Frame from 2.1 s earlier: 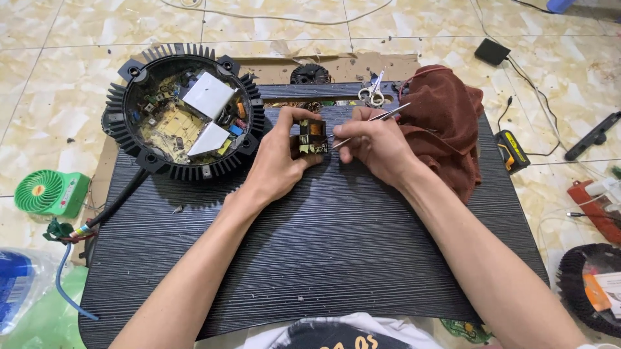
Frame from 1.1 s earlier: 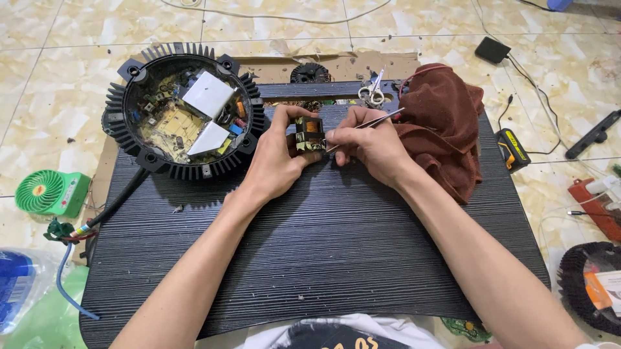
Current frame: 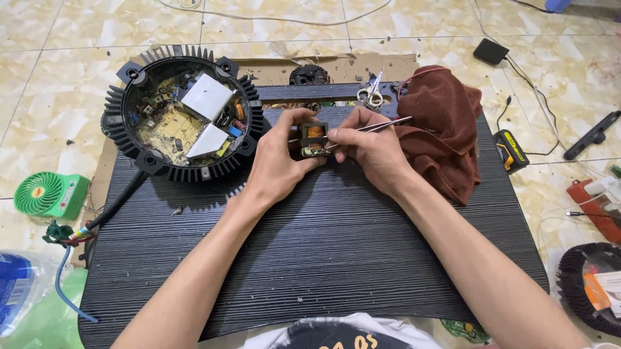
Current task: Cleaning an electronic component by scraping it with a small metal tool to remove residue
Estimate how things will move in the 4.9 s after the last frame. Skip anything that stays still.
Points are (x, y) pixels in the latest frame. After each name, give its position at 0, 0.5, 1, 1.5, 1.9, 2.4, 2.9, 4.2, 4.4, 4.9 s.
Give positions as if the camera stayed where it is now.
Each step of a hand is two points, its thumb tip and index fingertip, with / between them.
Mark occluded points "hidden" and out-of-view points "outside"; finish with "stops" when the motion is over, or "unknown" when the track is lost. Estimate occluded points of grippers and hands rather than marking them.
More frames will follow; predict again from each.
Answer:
metal tweezers: (369, 131) (378, 128) (378, 127) (386, 124) (387, 124) (382, 125) (372, 129) (366, 129) (366, 129) (362, 136)
left hand: (321, 162)/(311, 115) (317, 158)/(308, 109) (324, 157)/(312, 119) (327, 155)/(314, 109) (329, 155)/(317, 110) (338, 167)/(302, 115) (340, 170)/(310, 128) (320, 167)/(308, 127) stops
right hand: (328, 132)/(341, 133) (343, 116)/(354, 118) (343, 115)/(353, 115) (351, 109)/(361, 111) (348, 109)/(359, 111) (345, 114)/(355, 115) (331, 121)/(342, 121) (328, 123)/(339, 126) (326, 125)/(340, 125) (320, 133)/(335, 131)

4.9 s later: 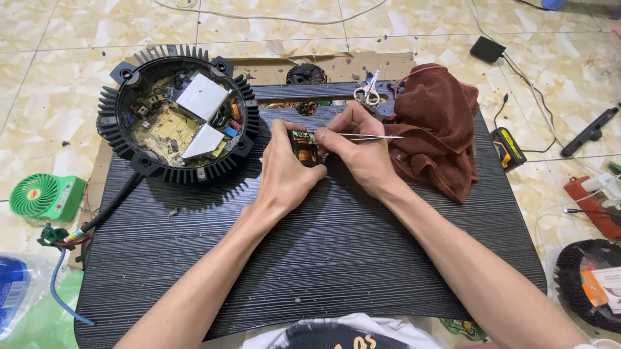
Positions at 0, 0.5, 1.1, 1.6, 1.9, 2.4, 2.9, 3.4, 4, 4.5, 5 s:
metal tweezers: (358, 137) (353, 146) (357, 141) (351, 150) (353, 150) (362, 137) stops
left hand: (318, 169)/(302, 131) (321, 168)/(302, 132) (330, 165)/(305, 135) (331, 161)/(304, 137) (335, 160)/(304, 137) (332, 161)/(303, 135) (331, 164)/(303, 134) (328, 166)/(304, 132) (321, 166)/(304, 132) (336, 165)/(307, 135) (339, 167)/(309, 139)
right hand: (316, 134)/(331, 132) (311, 135)/(327, 136) (315, 132)/(332, 136) (309, 135)/(324, 143) (312, 131)/(325, 140) (322, 120)/(335, 127) (318, 126)/(331, 131) (322, 123)/(335, 130) (320, 126)/(334, 132) stops

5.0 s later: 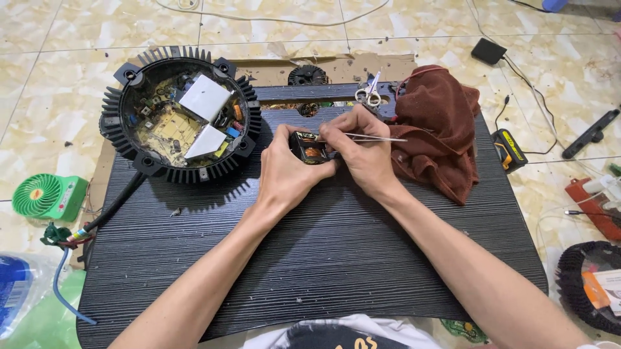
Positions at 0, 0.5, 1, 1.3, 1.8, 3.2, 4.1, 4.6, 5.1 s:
metal tweezers: (361, 138) (362, 141) (359, 137) (351, 148) (365, 135) (360, 139) (370, 127) (361, 128) (359, 128)
left hand: (340, 167)/(310, 139) (341, 161)/(308, 137) (334, 164)/(306, 133) (334, 162)/(304, 134) (332, 163)/(302, 132) (339, 169)/(309, 137) (337, 163)/(307, 131) (325, 160)/(306, 126) (318, 166)/(310, 128)
right hand: (319, 128)/(334, 133) (322, 118)/(331, 126) (318, 126)/(332, 129) (311, 132)/(324, 138) (326, 118)/(337, 124) (320, 128)/(334, 136) (329, 117)/(338, 113) (323, 133)/(332, 131) (319, 136)/(332, 136)

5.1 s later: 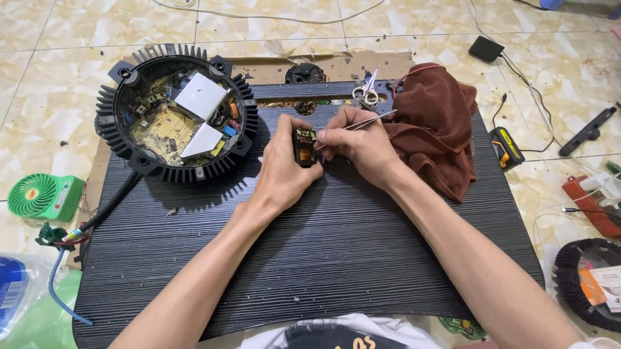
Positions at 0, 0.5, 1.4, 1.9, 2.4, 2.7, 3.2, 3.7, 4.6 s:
small black transformer with copper coil: (305, 146) (309, 154) stops
left hand: (317, 166)/(308, 128) (316, 174)/(316, 137) stops
right hand: (317, 136)/(330, 136) (323, 132)/(341, 132) (331, 133)/(344, 138) (324, 137)/(340, 140) (324, 135)/(347, 133) (329, 135)/(345, 133) (328, 133)/(346, 135) (329, 139)/(345, 140) (326, 138)/(339, 142)

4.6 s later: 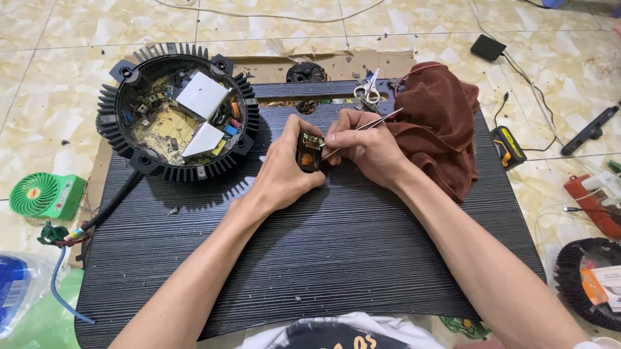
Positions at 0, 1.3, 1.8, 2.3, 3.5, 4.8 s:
left hand: (317, 177)/(318, 136) (318, 179)/(320, 138) (317, 177)/(317, 137) (317, 173)/(316, 134) (327, 162)/(311, 126) (323, 162)/(307, 124)

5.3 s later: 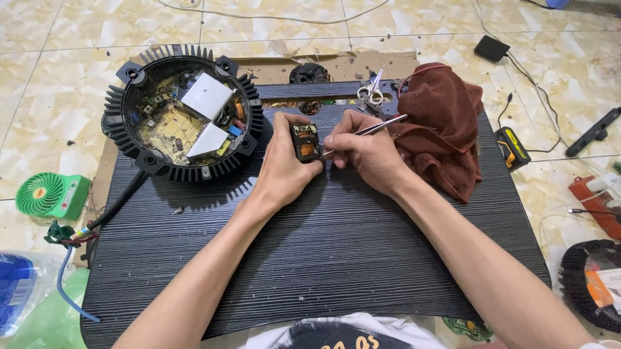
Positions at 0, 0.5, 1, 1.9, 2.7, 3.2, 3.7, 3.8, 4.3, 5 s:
small black transformer with copper coil: (306, 142) (307, 144) (310, 149) (294, 137) (299, 139) (301, 139) (298, 139) (298, 138) (298, 140) (279, 147)
metal tweezers: (364, 132) (357, 131) (350, 128) (371, 129) (358, 139) (358, 139) (353, 147) (351, 147) (360, 138) (347, 108)
left hand: (319, 163)/(305, 123) (314, 165)/(307, 125) (315, 166)/(313, 128) (316, 154)/(290, 119) (322, 156)/(295, 123) (322, 158)/(298, 124) (322, 152)/(295, 123) (325, 151)/(295, 127) (325, 155)/(292, 125) (316, 148)/(276, 128)
right hand: (325, 140)/(340, 142) (323, 145)/(338, 147) (323, 146)/(340, 141) (337, 123)/(341, 124) (322, 142)/(327, 132) (324, 140)/(333, 134) (317, 139)/(325, 140) (317, 138)/(325, 141) (324, 135)/(333, 132) (306, 96)/(298, 118)

